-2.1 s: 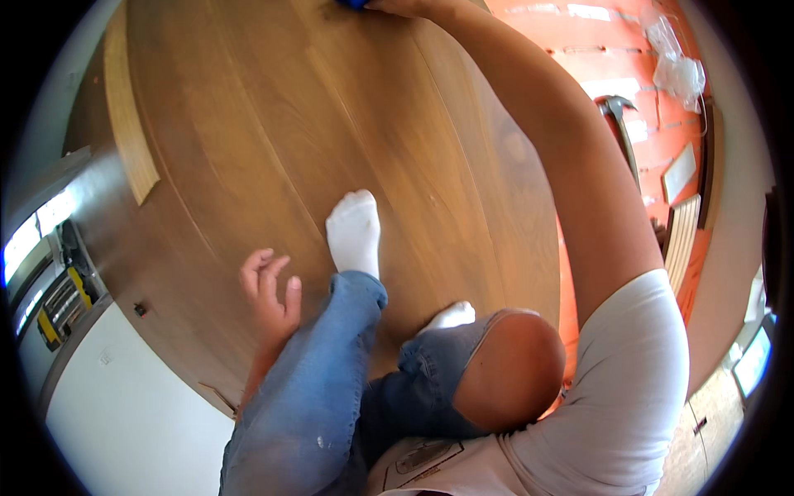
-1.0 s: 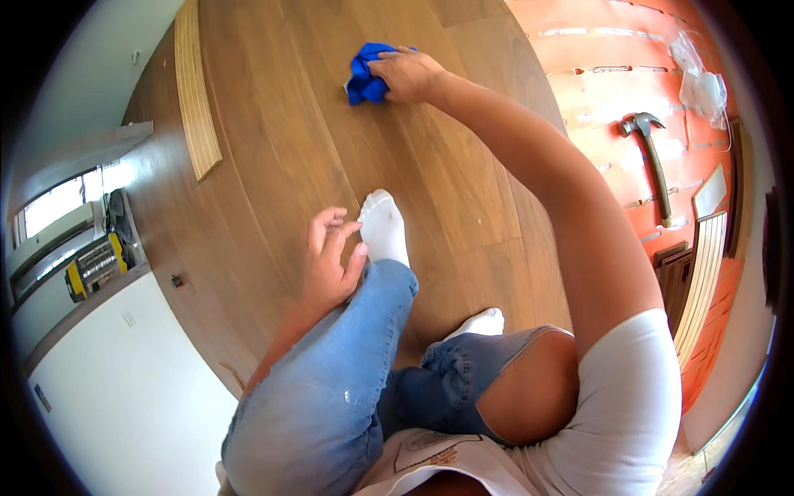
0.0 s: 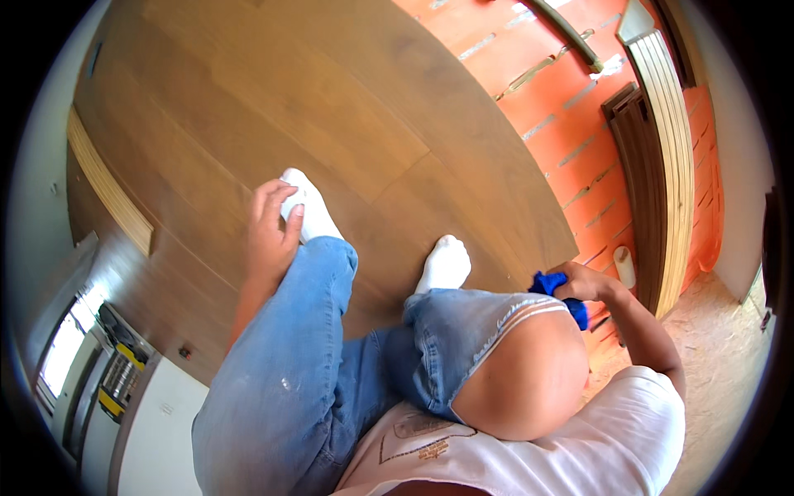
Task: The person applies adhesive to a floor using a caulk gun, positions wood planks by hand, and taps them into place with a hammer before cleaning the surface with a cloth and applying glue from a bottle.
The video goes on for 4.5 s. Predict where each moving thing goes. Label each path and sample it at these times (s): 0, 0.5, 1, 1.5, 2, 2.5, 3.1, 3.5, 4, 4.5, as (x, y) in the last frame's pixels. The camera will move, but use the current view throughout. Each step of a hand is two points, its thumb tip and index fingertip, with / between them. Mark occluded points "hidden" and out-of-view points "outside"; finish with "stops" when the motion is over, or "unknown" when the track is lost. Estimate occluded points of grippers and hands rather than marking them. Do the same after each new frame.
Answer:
blue cloth: (558, 298) (494, 286) (499, 291) (518, 292) stops
white glue bottle: (624, 267) (624, 267) (624, 267) (624, 267) (617, 264) (629, 194) hidden hidden hidden outside
left hand: (299, 210)/(294, 193) (338, 143)/(338, 125) outside (346, 29)/(367, 18) (267, 73)/(264, 67) (287, 86)/(286, 76) outside stops
right hand: (552, 300)/(544, 290) (490, 301)/(498, 284) (499, 286)/(503, 281) (563, 240)/(568, 236) (618, 275)/(632, 268) (633, 193)/(636, 184) unknown

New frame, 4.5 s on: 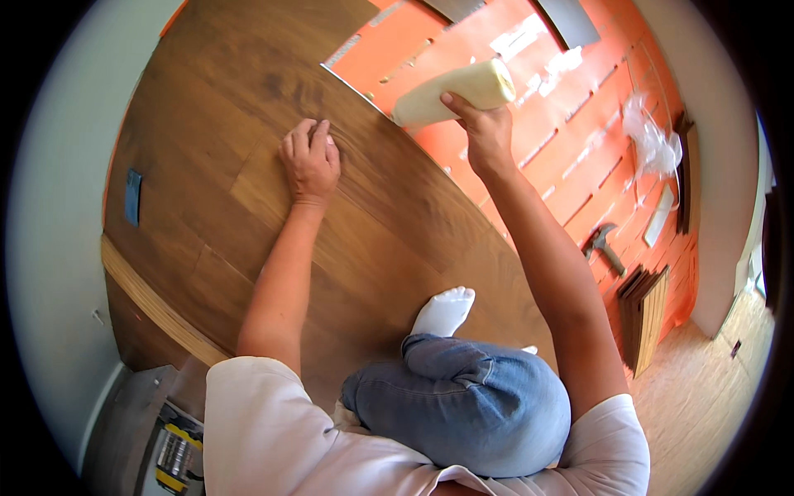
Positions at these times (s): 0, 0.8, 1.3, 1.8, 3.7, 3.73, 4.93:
white glue bottle: (454, 94) (588, 292) (598, 323) (578, 354) (523, 378) stops
claw hammer: (607, 250) (607, 250) (607, 250) (607, 250) (612, 257) (613, 256) (630, 188)
left hand: (326, 137)/(326, 121) (292, 116)/(292, 103) (285, 103)/(272, 92) (374, 114)/(374, 102) (583, 236)/(597, 233) (585, 236)/(598, 233) (605, 156)/(609, 154)
right hand: (446, 97)/(454, 83) (585, 289)/(586, 278) (596, 320)/(599, 313) (574, 362)/(587, 347) (563, 377)/(563, 374) (559, 378)/(560, 376) (521, 387)/(539, 378)

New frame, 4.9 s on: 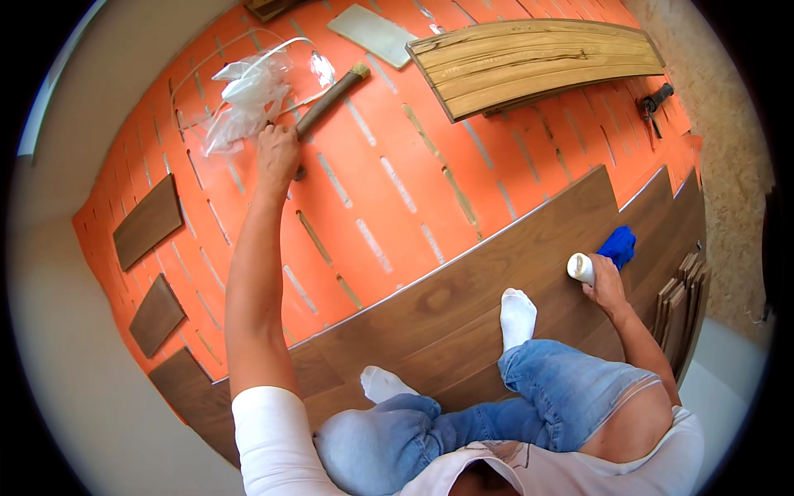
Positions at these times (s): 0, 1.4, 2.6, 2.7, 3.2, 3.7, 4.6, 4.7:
white glue bottle: (583, 269) (599, 284) stops
claw hammer: (323, 107) (287, 129) stops
black caulk gun: (655, 99) (655, 99) (717, 185) (706, 192) (287, 295) (272, 272) (299, 315) (299, 316)
left hand: (292, 141)/(290, 133) (321, 403)/(317, 403) (394, 352)/(394, 341) (413, 341)/(415, 323) (247, 294)/(274, 262) (238, 269)/(257, 250) (276, 307)/(300, 285) (274, 308)/(297, 288)
right hand: (587, 285)/(590, 257) (640, 134)/(641, 129) (752, 270)/(751, 228) unknown

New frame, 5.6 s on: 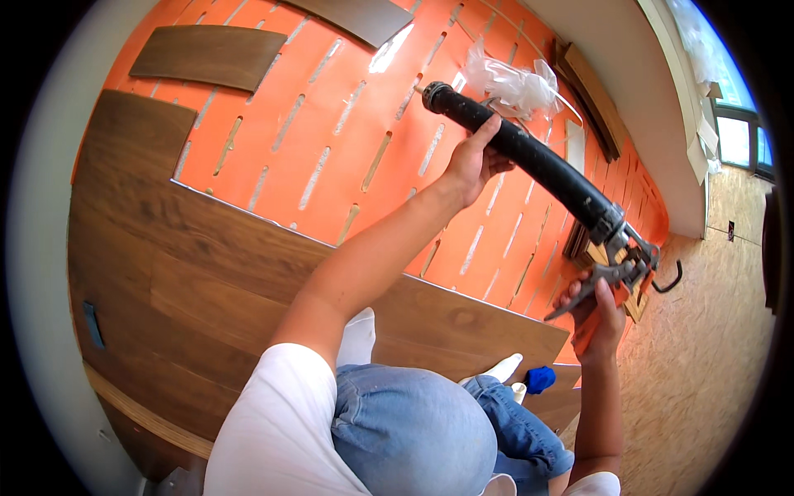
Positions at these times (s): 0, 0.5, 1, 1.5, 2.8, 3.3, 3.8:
black caulk gun: (546, 170) (538, 163) (527, 198) (558, 179) (530, 53) (540, 69) (540, 69)
clear plastic bag: (512, 83) (512, 83) (512, 83) (512, 83) outside (504, 6) (504, 6)
long wood plank with pale grooved underside: (633, 295) (633, 295) (633, 295) (633, 295) (633, 295) (633, 295) (649, 264)
left hand: (492, 118)/(511, 132) (481, 114)/(500, 128) (471, 153)/(492, 167) (495, 145)/(507, 155) (402, 345)/(407, 340) (391, 344)/(397, 339) (415, 329)/(422, 326)
right hand: (601, 282)/(586, 277) (583, 265)/(572, 270) (595, 310)/(570, 312) (643, 295)/(592, 283) (552, 117)/(545, 112) (556, 149)/(558, 148) (584, 243)/(574, 240)

